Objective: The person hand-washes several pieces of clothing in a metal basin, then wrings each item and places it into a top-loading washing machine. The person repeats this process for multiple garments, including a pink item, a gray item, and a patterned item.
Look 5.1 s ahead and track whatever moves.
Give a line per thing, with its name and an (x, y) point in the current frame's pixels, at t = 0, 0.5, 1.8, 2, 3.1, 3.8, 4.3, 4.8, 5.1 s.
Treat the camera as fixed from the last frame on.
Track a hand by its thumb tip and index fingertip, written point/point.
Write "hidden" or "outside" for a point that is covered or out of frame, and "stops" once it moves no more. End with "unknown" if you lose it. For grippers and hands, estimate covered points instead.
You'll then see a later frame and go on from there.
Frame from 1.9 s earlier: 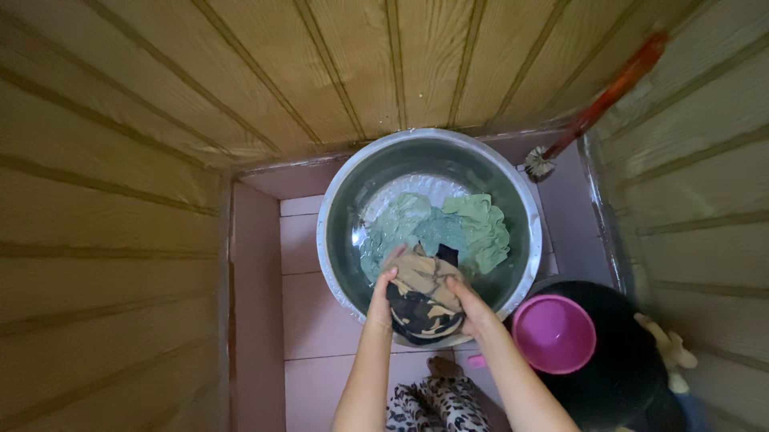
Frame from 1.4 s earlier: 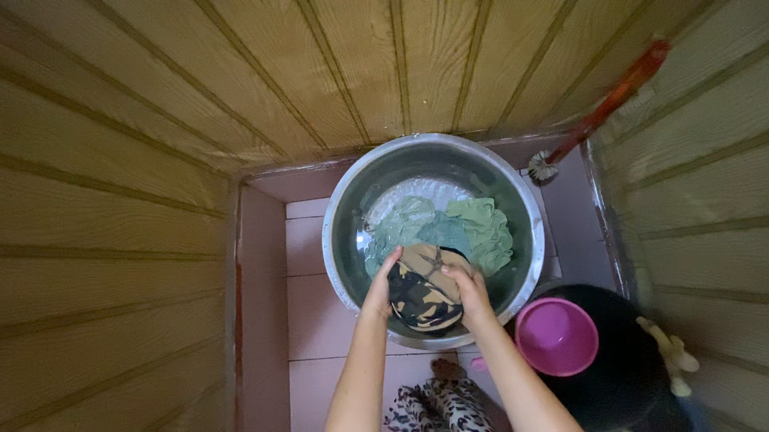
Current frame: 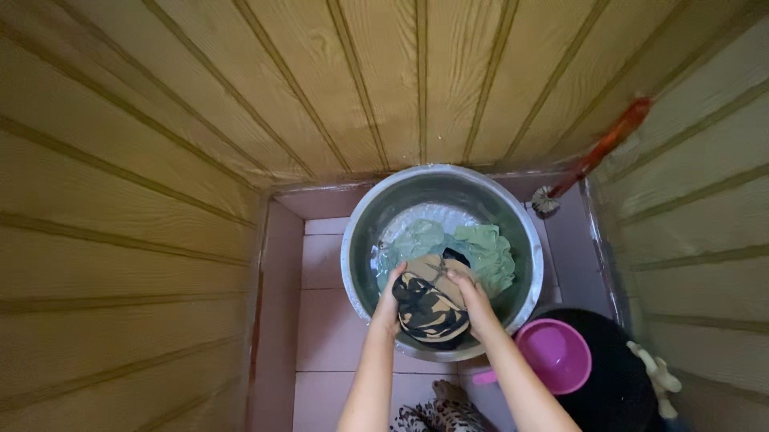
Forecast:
tan and black camouflage garment: (431, 301) (426, 290) (296, 333) (267, 351) outside outside outside outside outside
left hand: (401, 264)/(424, 272) (390, 249)/(409, 234) (227, 310)/(262, 273) (193, 332)/(231, 291) outside/(119, 387) outside outside outside outside
right hand: (454, 274)/(443, 270) (456, 256)/(464, 228) (307, 282)/(295, 276) (273, 298)/(260, 292) (166, 369)/(163, 361) outside outside outside outside

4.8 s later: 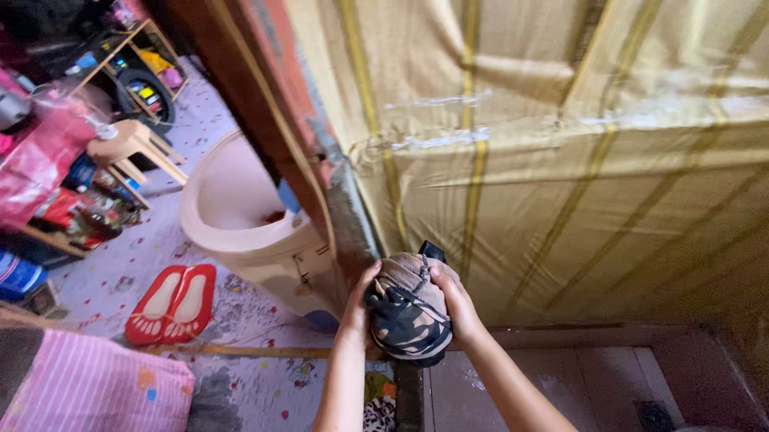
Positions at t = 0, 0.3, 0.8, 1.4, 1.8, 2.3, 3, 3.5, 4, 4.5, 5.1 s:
tan and black camouflage garment: (410, 307) (360, 313) (292, 318) (265, 294) (250, 261) (241, 221) (260, 192) (251, 199) stops
left hand: (376, 263)/(401, 266) (328, 272)/(351, 271) (265, 279)/(288, 278) (240, 264)/(259, 260) (233, 235)/(255, 240) (225, 197)/(249, 200) (252, 194)/(260, 193) (278, 221)/(274, 210) (270, 220)/(265, 204) (267, 218)/(263, 202) (260, 225)/(255, 207)
right hand: (435, 270)/(417, 263) (389, 276)/(371, 270) (325, 281)/(313, 276) (294, 259)/(289, 259) (281, 230)/(281, 227) (280, 195)/(294, 198) (297, 186)/(291, 188) (276, 222)/(287, 209) (277, 227)/(286, 206) (273, 225)/(280, 205) (271, 238)/(267, 212)

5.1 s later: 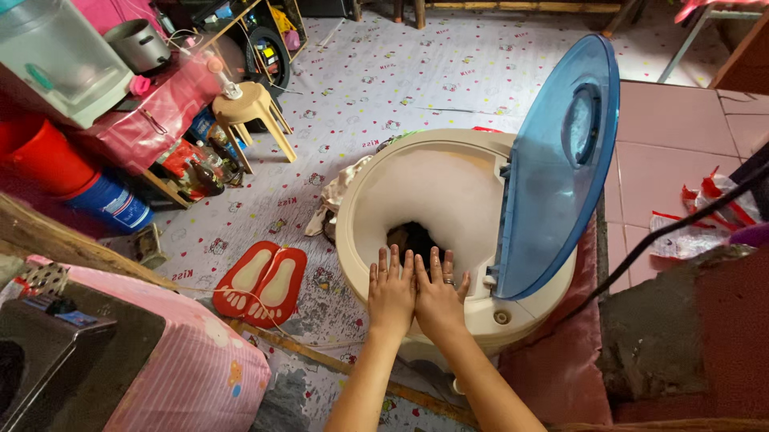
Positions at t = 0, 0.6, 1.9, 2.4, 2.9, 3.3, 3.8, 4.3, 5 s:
left hand: (415, 276)/(408, 250) (408, 307)/(403, 274) (464, 376)/(460, 328) (522, 406)/(526, 349) (642, 410)/(677, 354) outside outside outside outside
right hand: (423, 291)/(419, 256) (423, 320)/(417, 277) (483, 383)/(477, 331) (546, 423)/(552, 358) (681, 431)/(725, 374) outside outside outside outside

